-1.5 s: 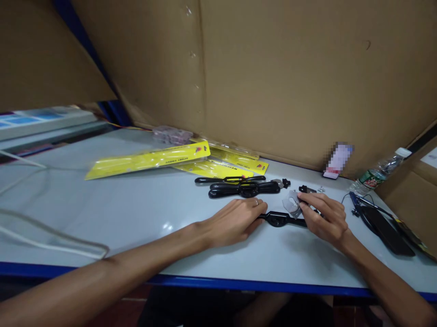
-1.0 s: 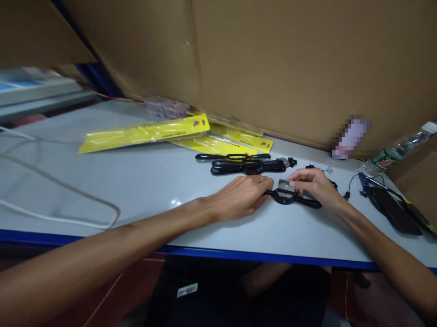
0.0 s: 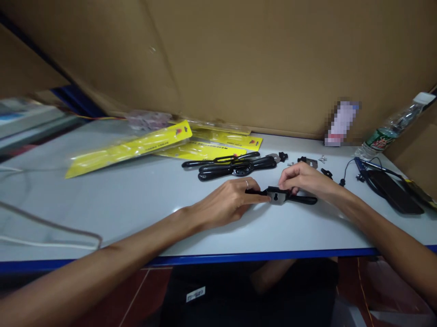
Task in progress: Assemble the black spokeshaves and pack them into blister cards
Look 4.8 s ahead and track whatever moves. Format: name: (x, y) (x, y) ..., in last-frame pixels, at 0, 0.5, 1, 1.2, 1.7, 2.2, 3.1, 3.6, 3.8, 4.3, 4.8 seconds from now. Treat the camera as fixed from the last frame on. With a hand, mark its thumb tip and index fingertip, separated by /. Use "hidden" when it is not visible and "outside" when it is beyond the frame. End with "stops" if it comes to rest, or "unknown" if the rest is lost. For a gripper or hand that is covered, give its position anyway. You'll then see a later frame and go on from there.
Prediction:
black spokeshave body: (277, 193) (275, 193) (274, 190) (275, 189) (272, 187) (272, 187) (271, 183) (270, 185) (269, 183) stops
slotted steel blade: (277, 197) (275, 196) (274, 194) (275, 193) (273, 191) (272, 191) (272, 186) (270, 189) (269, 187) stops
black cap plate: (326, 173) (326, 173) (326, 173) (326, 173) (326, 173) (328, 171) (278, 171) (275, 181) (274, 181) (273, 182) (269, 186)
left hand: (250, 196)/(271, 200) (250, 198)/(273, 200) (249, 197)/(273, 200) (251, 196)/(271, 199) (251, 192)/(269, 198) (252, 192)/(272, 195) (250, 188)/(271, 192) (235, 197)/(271, 191) (235, 198)/(270, 187) (240, 194)/(270, 189) (246, 196)/(268, 191)
right hand: (279, 186)/(279, 189) (280, 188)/(280, 190) (277, 186)/(276, 188) (293, 164)/(290, 169) (332, 167)/(330, 168) (328, 170)/(329, 170) (281, 169)/(282, 171) (278, 177)/(279, 182) (279, 174)/(278, 179) (279, 176)/(277, 181) (274, 178)/(270, 184)

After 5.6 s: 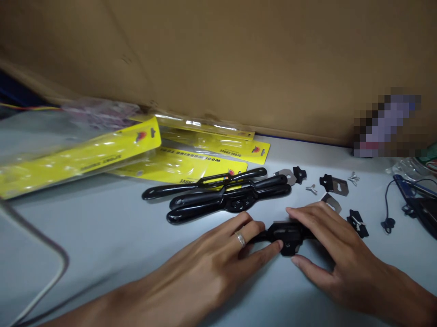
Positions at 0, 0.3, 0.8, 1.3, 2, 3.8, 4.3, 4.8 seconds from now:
right hand: (297, 252)/(285, 214) (300, 248)/(283, 216) (301, 250)/(285, 222) (300, 247)/(284, 224) (302, 248)/(282, 234) (305, 244)/(283, 238) (301, 243)/(287, 245) (300, 243)/(286, 240)

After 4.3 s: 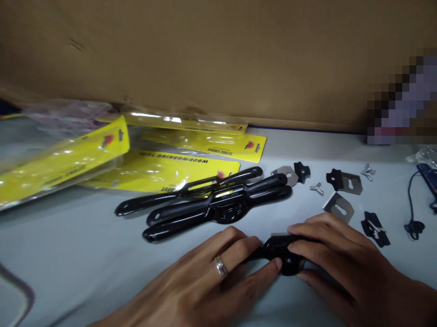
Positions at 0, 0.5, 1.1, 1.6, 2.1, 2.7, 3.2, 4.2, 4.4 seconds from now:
silver wing screw: (376, 229) (376, 229) (376, 229) (376, 229) (356, 222) (331, 213) (299, 264) (283, 265) (288, 262)
right hand: (306, 260)/(288, 264) (304, 261)/(287, 258) (382, 207)/(368, 208) (405, 221)/(400, 224) (369, 211)/(362, 214) (337, 210)/(334, 217) (314, 256)/(315, 269) (294, 268)/(278, 270) (295, 261)/(284, 271)

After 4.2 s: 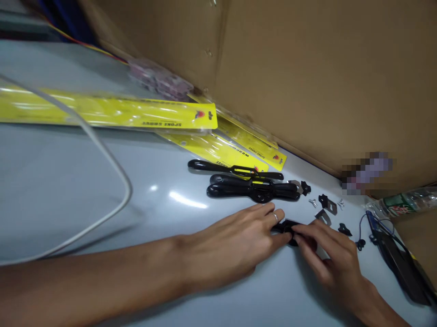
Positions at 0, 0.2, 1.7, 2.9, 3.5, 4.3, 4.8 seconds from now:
left hand: (259, 239)/(288, 237) (259, 240)/(290, 236) (255, 240)/(289, 237) (250, 241)/(289, 238) stops
right hand: (301, 236)/(291, 236) (301, 234)/(292, 239) (308, 245)/(302, 242) (309, 245)/(310, 263) (304, 249)/(292, 234) (305, 244)/(294, 236) (311, 241)/(298, 236)

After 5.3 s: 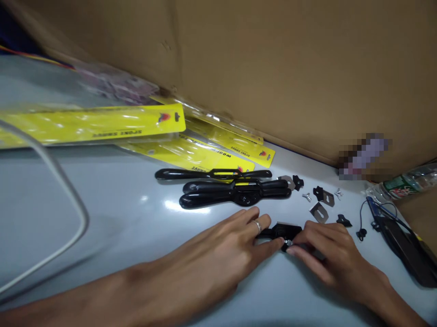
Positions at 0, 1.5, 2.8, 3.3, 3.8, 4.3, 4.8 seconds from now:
black spokeshave body: (287, 233) (288, 234) (286, 229) (281, 219) (281, 216) (285, 219) (328, 176)
black cap plate: (287, 239) (286, 241) (284, 235) (281, 225) (282, 223) (284, 225) hidden
silver wing screw: (288, 243) (288, 247) (285, 239) (280, 230) (282, 226) (285, 228) hidden
left hand: (241, 248)/(283, 245) (240, 249)/(282, 244) (259, 228)/(272, 226) unknown
right hand: (292, 247)/(296, 252) (287, 257)/(286, 244) (303, 240)/(304, 237) (296, 232)/(297, 224) (299, 230)/(297, 225) (300, 226)/(298, 225) (337, 189)/(334, 193)

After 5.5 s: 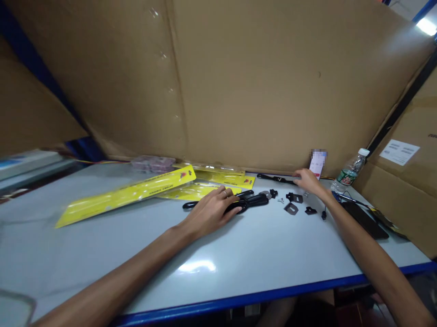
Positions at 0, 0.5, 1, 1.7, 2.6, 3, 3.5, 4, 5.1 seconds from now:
black spokeshave body: (240, 205) (240, 205) (243, 210) (251, 218) (263, 220) (268, 229) (271, 233) (269, 227) (269, 226)
slotted steel blade: (292, 209) (292, 209) (292, 209) (292, 209) (282, 193) (274, 196) (268, 216) (268, 224) (269, 229)
left hand: (240, 206)/(239, 203) (237, 213)/(236, 205) (236, 217)/(237, 208) (247, 225)/(246, 219) (250, 224)/(251, 221) (253, 234)/(255, 235) (255, 240)/(254, 238) (255, 233)/(251, 234) (253, 230)/(252, 233)
right hand: (296, 180)/(292, 178) (282, 201)/(278, 198) (284, 193)/(280, 194) (295, 190)/(296, 193) (282, 198)/(285, 197) (275, 203)/(275, 198) (265, 221)/(262, 214) (266, 218)/(266, 221) (270, 219)/(270, 220)

